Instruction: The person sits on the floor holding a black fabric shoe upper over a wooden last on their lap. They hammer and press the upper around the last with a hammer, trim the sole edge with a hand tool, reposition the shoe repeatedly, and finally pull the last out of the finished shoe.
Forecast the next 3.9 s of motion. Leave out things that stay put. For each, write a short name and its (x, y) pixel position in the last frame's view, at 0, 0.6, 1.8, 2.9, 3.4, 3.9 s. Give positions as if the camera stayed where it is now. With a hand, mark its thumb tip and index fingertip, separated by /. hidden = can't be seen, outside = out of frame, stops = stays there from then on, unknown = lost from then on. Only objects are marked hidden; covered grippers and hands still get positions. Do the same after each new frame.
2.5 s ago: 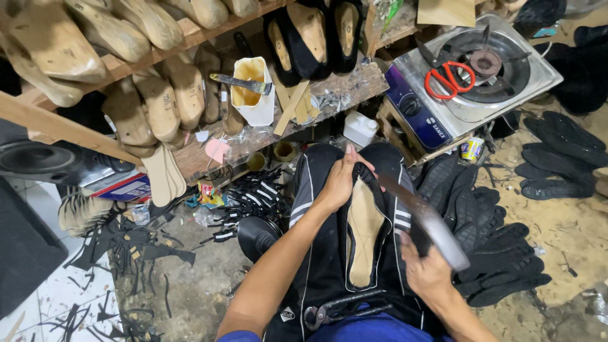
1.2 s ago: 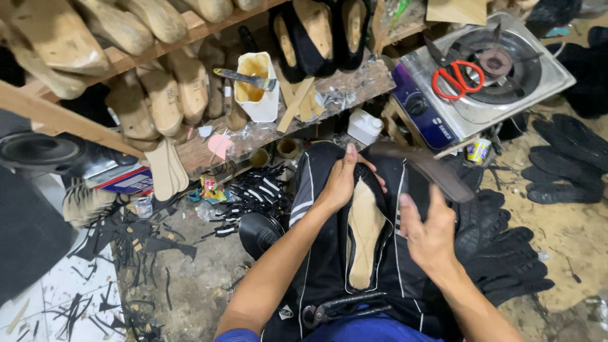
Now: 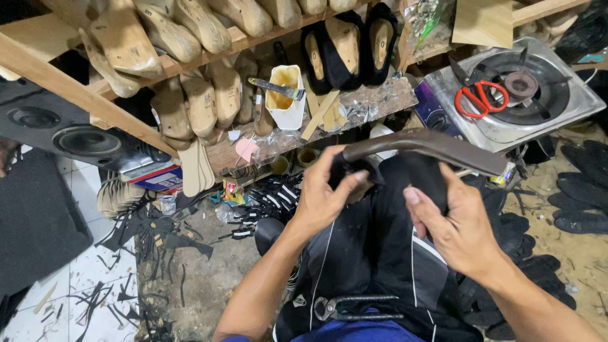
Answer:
black shoe upper on wooden last: (353, 177) (340, 171) (377, 215) (375, 182) (390, 212) (389, 208)
hammer with curved metal head and black handle: (425, 154) (424, 148) (429, 325) stops
left hand: (362, 174)/(354, 152) (337, 159)/(331, 140) (340, 189)/(364, 163) (366, 209)/(357, 174) (357, 212)/(372, 211) (378, 219)/(363, 173)
right hand: (413, 190)/(413, 187) (407, 181)/(402, 189) (432, 252)/(409, 232) (366, 281)/(393, 249) (390, 268)/(388, 260) (388, 212)/(392, 163)

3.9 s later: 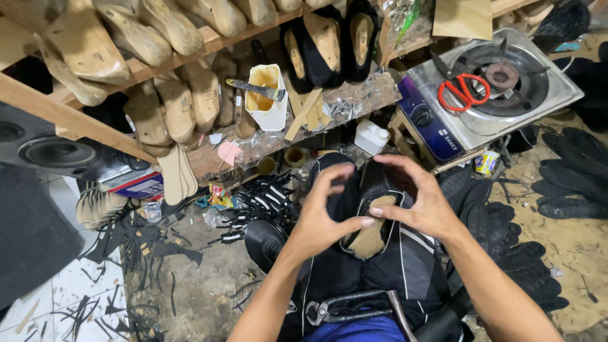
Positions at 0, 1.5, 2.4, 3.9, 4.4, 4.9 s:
black shoe upper on wooden last: (376, 209) (352, 176) (375, 170) (331, 149) (347, 179) (345, 212)
metal pincers with dark handles: (344, 308) (333, 310) (414, 210) (341, 284) (358, 313) (358, 313)
left hand: (366, 222)/(348, 175) (363, 182)/(349, 131) (378, 190)/(386, 150) (329, 151)/(328, 112) (357, 202)/(336, 149) (351, 238)/(317, 187)
right hand: (375, 213)/(377, 162) (345, 312)/(346, 288) (409, 240)/(394, 227) (350, 303)/(353, 288) (368, 199)/(369, 160) (372, 235)/(373, 214)

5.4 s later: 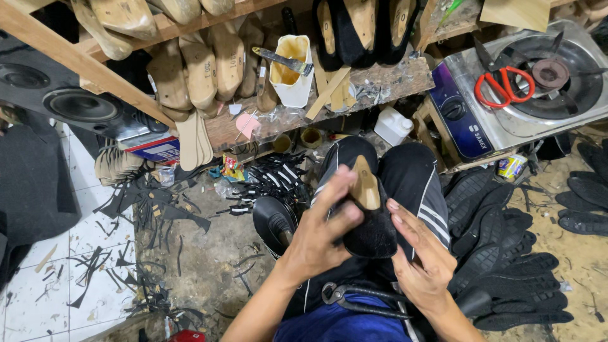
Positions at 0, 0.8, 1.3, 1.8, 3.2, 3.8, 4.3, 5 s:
black shoe upper on wooden last: (367, 209) (367, 198) (371, 201) (374, 182) (382, 162) stops
metal pincers with dark handles: (361, 299) (361, 299) (361, 299) (361, 299) (410, 219) (419, 196) (376, 206) (371, 204)
left hand: (371, 243)/(363, 207) (329, 164)/(324, 135) (318, 153)/(341, 152) (317, 157)/(339, 145) (375, 180)/(385, 151) (347, 189)/(358, 159) (347, 193)/(358, 165) (361, 179)/(358, 151)
right hand: (389, 233)/(395, 214) (393, 243)/(402, 210) (400, 246)/(409, 199) (410, 217)/(411, 171) (410, 225)/(394, 198) (403, 196)/(405, 199) (366, 219)/(367, 208) (364, 210)/(374, 206)

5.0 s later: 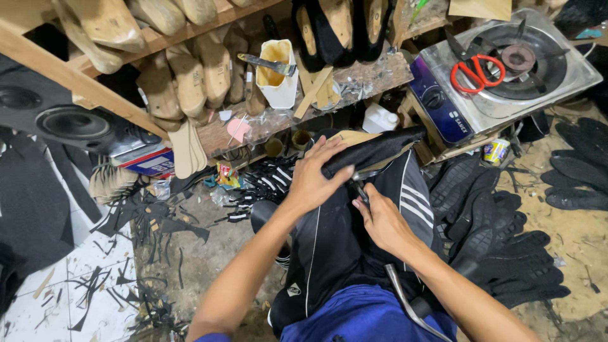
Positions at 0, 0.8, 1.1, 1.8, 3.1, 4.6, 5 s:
hammer with curved metal head and black handle: (414, 308) (414, 308) (414, 308) (414, 308) (414, 308) (462, 170) (432, 176)
metal pincers with dark handles: (361, 192) (380, 187) (376, 178) (395, 167) (399, 180) (365, 268) (365, 268)
left hand: (351, 171)/(346, 144) (353, 174)/(357, 146) (364, 162)/(370, 129) (372, 159)/(371, 127) (390, 149)/(387, 130) (358, 171)/(362, 144) (365, 170)/(369, 138)
right hand: (356, 201)/(365, 196) (384, 202)/(392, 194) (388, 201)/(388, 184) (415, 194)/(409, 176) (396, 198)/(403, 194) (427, 176)/(428, 179) (407, 179)/(416, 165)

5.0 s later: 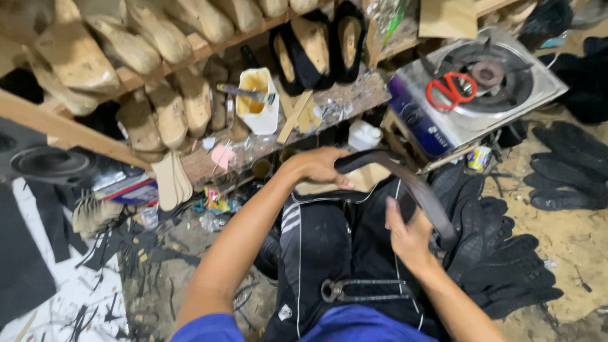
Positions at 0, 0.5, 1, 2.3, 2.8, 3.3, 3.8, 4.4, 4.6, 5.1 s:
black shoe upper on wooden last: (346, 176) (342, 174) (349, 171) (363, 171) (352, 173) (349, 173) (350, 170) (349, 169) (351, 169) (356, 167)
hammer with curved metal head and black handle: (416, 195) (415, 194) (352, 186) (404, 320) stops
metal pincers with dark handles: (359, 290) (359, 290) (359, 290) (348, 299) (375, 217) (360, 208) (357, 202) (374, 189) (378, 183) (386, 202)
left hand: (352, 189)/(354, 156) (314, 189)/(311, 162) (316, 184)/(315, 155) (373, 181)/(375, 151) (336, 194)/(333, 172) (334, 197)/(337, 177) (344, 181)/(337, 164) (347, 182)/(348, 161) (361, 174)/(364, 152) (369, 167)/(369, 146)
right hand: (393, 197)/(400, 182) (388, 194)/(384, 196) (349, 208)/(353, 197) (356, 296)/(356, 284) (360, 227)/(367, 222) (354, 222)/(363, 219) (350, 210)/(360, 207) (375, 206)/(381, 195) (390, 212)/(388, 195) (394, 224)/(391, 216)

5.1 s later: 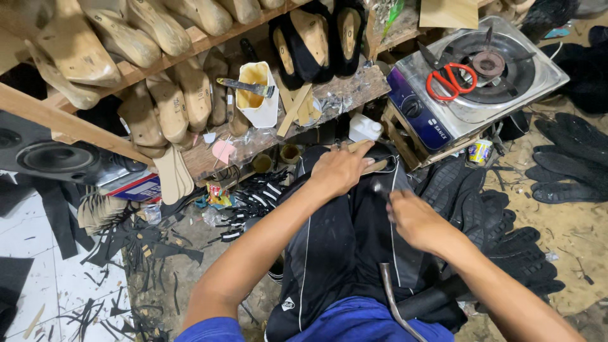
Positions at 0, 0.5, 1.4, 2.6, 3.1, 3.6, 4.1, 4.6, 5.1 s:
black shoe upper on wooden last: (355, 160) (355, 169) (348, 171) (351, 165) (354, 164) (355, 165) (352, 165) (349, 167) (358, 183)
hammer with curved metal head and black handle: (406, 309) (406, 309) (406, 309) (406, 309) (406, 309) (406, 309) (406, 309) (406, 309) (450, 254)
metal pincers with dark handles: (386, 195) (368, 224) (345, 210) (344, 201) (346, 199) (354, 199) (329, 278) (346, 297) (346, 297)
left hand: (368, 160)/(369, 139) (330, 209)/(333, 164) (326, 208)/(332, 174) (327, 187)/(328, 167) (333, 186)/(333, 163) (338, 184)/(338, 160) (341, 177)/(338, 160) (343, 196)/(336, 161) (336, 207)/(336, 172)
right hand: (393, 216)/(391, 209) (362, 232)/(353, 228) (341, 222)/(348, 211) (357, 218)/(356, 209) (364, 218)/(362, 209) (356, 216)/(363, 212) (343, 299)/(339, 280) (419, 295)/(410, 267) (451, 271)/(451, 251)

